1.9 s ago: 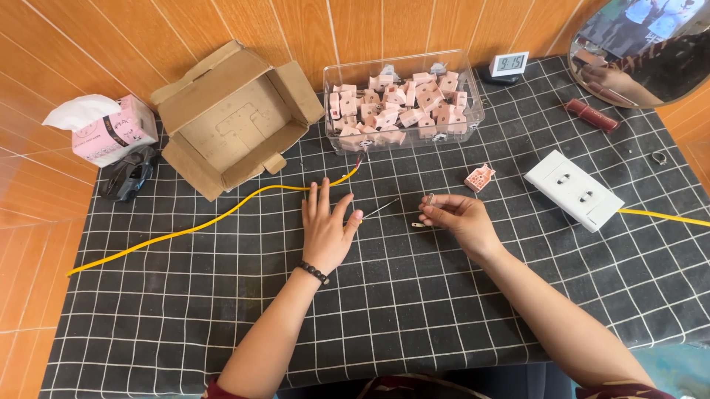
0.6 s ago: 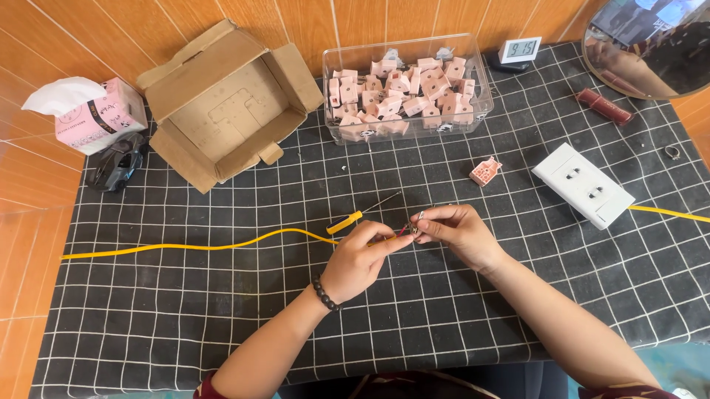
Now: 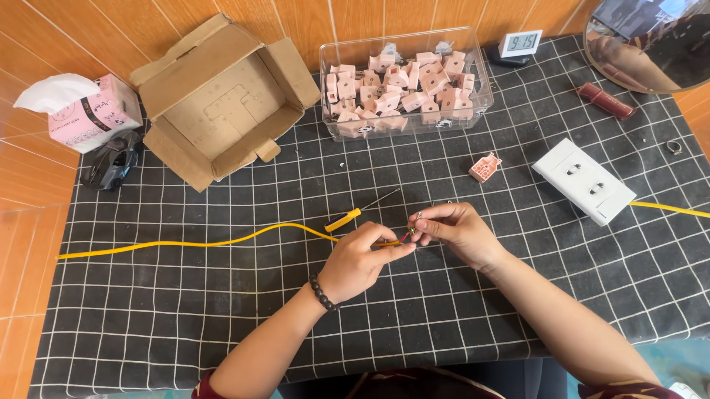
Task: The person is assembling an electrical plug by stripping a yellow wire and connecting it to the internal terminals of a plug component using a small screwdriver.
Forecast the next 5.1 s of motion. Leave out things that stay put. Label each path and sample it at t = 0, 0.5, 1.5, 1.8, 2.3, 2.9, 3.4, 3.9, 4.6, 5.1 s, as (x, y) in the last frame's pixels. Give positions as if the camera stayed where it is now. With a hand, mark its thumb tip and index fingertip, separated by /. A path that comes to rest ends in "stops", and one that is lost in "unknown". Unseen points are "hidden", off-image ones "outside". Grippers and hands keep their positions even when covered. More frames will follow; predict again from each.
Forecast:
yellow cable with stripped end: (231, 242) (232, 241) (235, 247) (234, 259) (235, 259) (235, 245) stops
small yellow screwdriver: (358, 212) (358, 212) (358, 212) (373, 239) (362, 221) (347, 196) (361, 218) (363, 218) (366, 222) (372, 222)
metal plug prong: (416, 223) (415, 225) (421, 217) (415, 223) (412, 225) (423, 205) stops
left hand: (388, 250)/(412, 248) (389, 254)/(411, 255) (336, 211)/(351, 190) (374, 250)/(368, 209) (358, 238)/(359, 210) (341, 201)/(336, 191) (352, 210)/(352, 214) (352, 214)/(353, 217) (355, 218)/(360, 201) (361, 219)/(366, 206)
right hand: (418, 223)/(413, 216) (418, 227)/(411, 219) (422, 217)/(416, 213) (415, 225)/(408, 220) (412, 228)/(407, 222) (425, 206)/(419, 199) (424, 208)/(418, 200) (425, 210)/(418, 203) stops

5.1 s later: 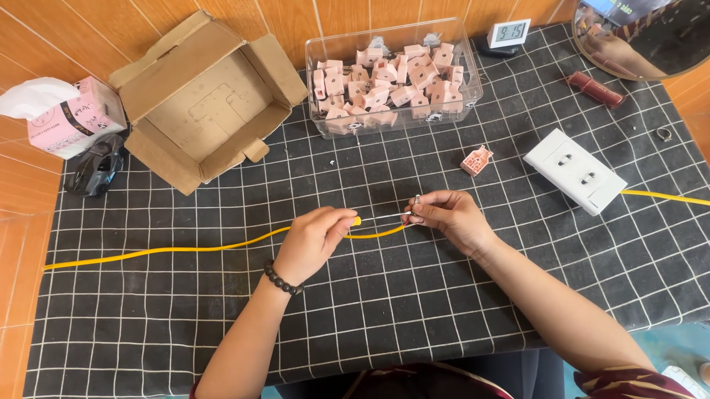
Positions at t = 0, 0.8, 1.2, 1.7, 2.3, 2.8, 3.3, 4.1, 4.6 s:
small yellow screwdriver: (358, 221) (362, 220) (362, 223) (359, 225) (348, 242) (366, 263) stops
metal plug prong: (414, 205) (413, 205) (415, 205) (414, 203) (413, 199) (404, 194) (399, 191) stops
metal plug prong: hidden hidden hidden hidden hidden hidden hidden (409, 214) (408, 198)
left hand: (350, 218)/(356, 204) (348, 222)/(370, 216) (355, 227)/(371, 228) (358, 230)/(365, 217) (351, 219)/(352, 215) (369, 243)/(379, 228) (368, 242)/(377, 224) stops

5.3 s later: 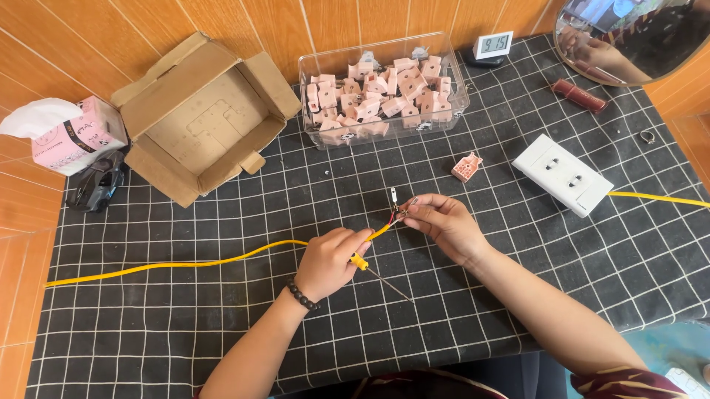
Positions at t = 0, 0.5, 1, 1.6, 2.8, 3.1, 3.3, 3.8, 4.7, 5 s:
small yellow screwdriver: (366, 267) (367, 265) (368, 264) (369, 259) (345, 223) (341, 225) (341, 226) (340, 229) (349, 223) (347, 226)
left hand: (367, 248)/(373, 232) (367, 250)/(373, 233) (369, 252)/(373, 234) (370, 251)/(375, 234) (341, 231)/(340, 215) (332, 219)/(335, 216) (333, 219)/(335, 217) (325, 218)/(335, 214) (342, 228)/(351, 218) (335, 229)/(339, 206)
right hand: (413, 207)/(409, 203) (411, 208)/(411, 206) (408, 213)/(407, 204) (408, 211)/(402, 203) (409, 211)/(402, 201) (406, 215)/(399, 206) (405, 216)/(398, 208) (403, 220)/(398, 211) (405, 216)/(401, 207) (402, 213)/(398, 204)

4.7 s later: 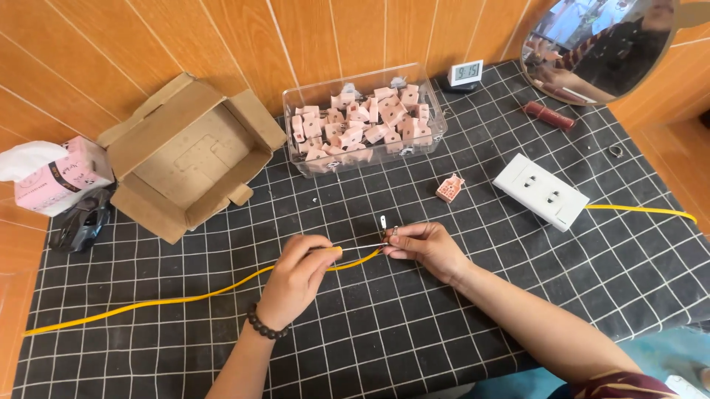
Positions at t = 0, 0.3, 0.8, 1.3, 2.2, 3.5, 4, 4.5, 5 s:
yellow cable with stripped end: (206, 296) (211, 297) (212, 295) (211, 294) (209, 297) (214, 304) (216, 304) (213, 307) (211, 311)
small yellow screwdriver: (338, 250) (336, 254) (335, 252) (337, 252) (318, 240) stops
metal plug prong: (384, 224) (380, 222) (382, 223) (383, 222) (382, 225) (397, 237) stops
metal plug prong: (390, 235) (388, 234) (389, 236) (387, 237) (389, 238) (401, 250) stops
left hand: (332, 256)/(340, 245) (325, 258)/(328, 235) (326, 252)/(333, 246) (320, 245)/(331, 246) (314, 245)/(317, 233) (365, 283)/(372, 275) (370, 280)/(378, 271) stops
right hand: (394, 240)/(390, 231) (390, 237)/(386, 229) (391, 239)/(386, 231) (390, 241)/(386, 232) (391, 240)/(386, 232) (398, 246)/(388, 235) (396, 243)/(395, 239) (470, 198)/(439, 172) (458, 203)/(445, 180)

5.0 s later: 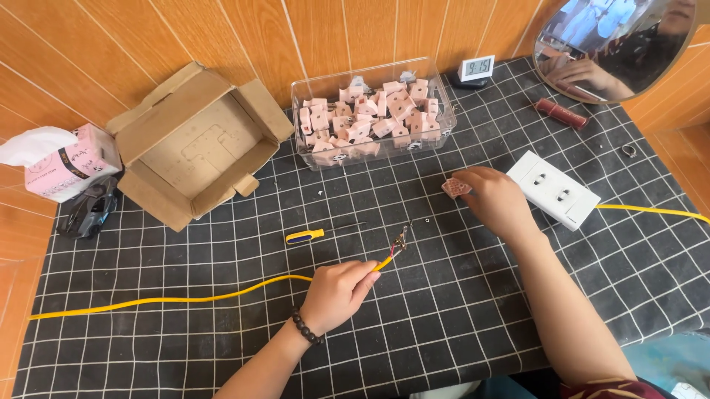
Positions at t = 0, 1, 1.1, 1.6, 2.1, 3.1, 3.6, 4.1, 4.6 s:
yellow cable with stripped end: (215, 298) (215, 300) (216, 301) (218, 302) (215, 304) (217, 311) (221, 330) (221, 324) (217, 341)
metal plug prong: (404, 233) (396, 226) (395, 227) (395, 230) (394, 234) (388, 234) (391, 238) (392, 240) (383, 250)
metal plug prong: (403, 244) (397, 236) (397, 236) (401, 237) (400, 240) (405, 228) (409, 230) (409, 230) (381, 248)
pink plug housing half: (456, 187) (405, 232) (404, 234) (397, 241) (395, 242) (391, 245) (394, 244) (397, 247) (375, 268)
left hand: (375, 273)/(379, 267) (371, 266)/(374, 256) (372, 266)/(375, 257) (372, 270)/(376, 260) (371, 272)/(374, 262) (377, 274)/(376, 278) (378, 268)/(390, 285) (383, 273)/(381, 271) (366, 262)/(379, 248)
right hand: (467, 201)/(454, 176) (400, 244)/(386, 223) (399, 248)/(386, 224) (395, 254)/(382, 227) (396, 254)/(379, 228) (397, 237)/(374, 235) (401, 236)/(380, 230) (402, 235)/(382, 234) (378, 251)/(363, 263)

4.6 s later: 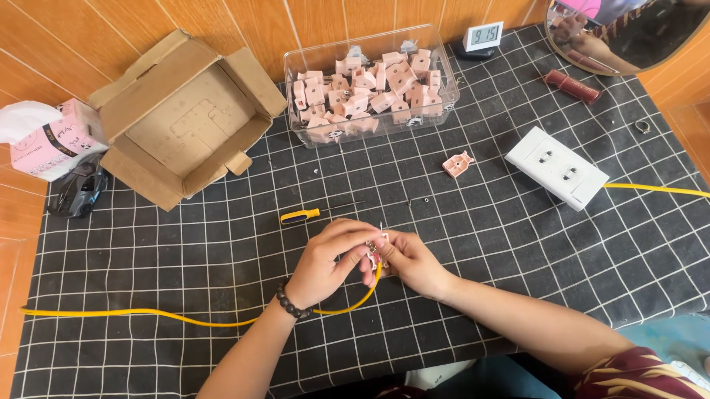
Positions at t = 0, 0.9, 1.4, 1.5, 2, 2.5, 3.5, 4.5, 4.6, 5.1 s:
yellow cable with stripped end: (213, 325) (214, 330) (217, 329) (216, 329) (211, 334) (190, 336) (211, 319) stops
metal plug prong: (383, 232) (366, 252) (366, 251) (365, 251) (368, 241) hidden hidden hidden hidden hidden
metal plug prong: (382, 231) (376, 240) (375, 247) (375, 248) (379, 238) hidden hidden hidden hidden hidden
pink plug housing half: (375, 250) (376, 264) (376, 267) (377, 269) (377, 257) (379, 255) (383, 255) (382, 244) (382, 243) (387, 239)
pink plug housing half: (457, 164) (457, 164) (457, 164) (457, 164) (457, 164) (474, 169) (387, 232) (380, 234) (380, 233) (387, 234)
left hand: (366, 246)/(379, 231) (360, 243)/(369, 248) (363, 245)/(369, 251) (363, 247)/(369, 253) (361, 217)/(367, 209) (470, 182)/(472, 154) (377, 243)/(393, 225) (378, 255)/(384, 237) (377, 256)/(385, 238) (383, 257)/(388, 225)
right hand: (378, 233)/(363, 246) (376, 242)/(363, 263) (372, 259)/(363, 276) (369, 262)/(363, 278) (372, 249)/(364, 262) (375, 244)/(368, 262) (379, 227)/(369, 239) (385, 240)/(371, 235) (388, 243)/(369, 232) (371, 244)/(366, 231)

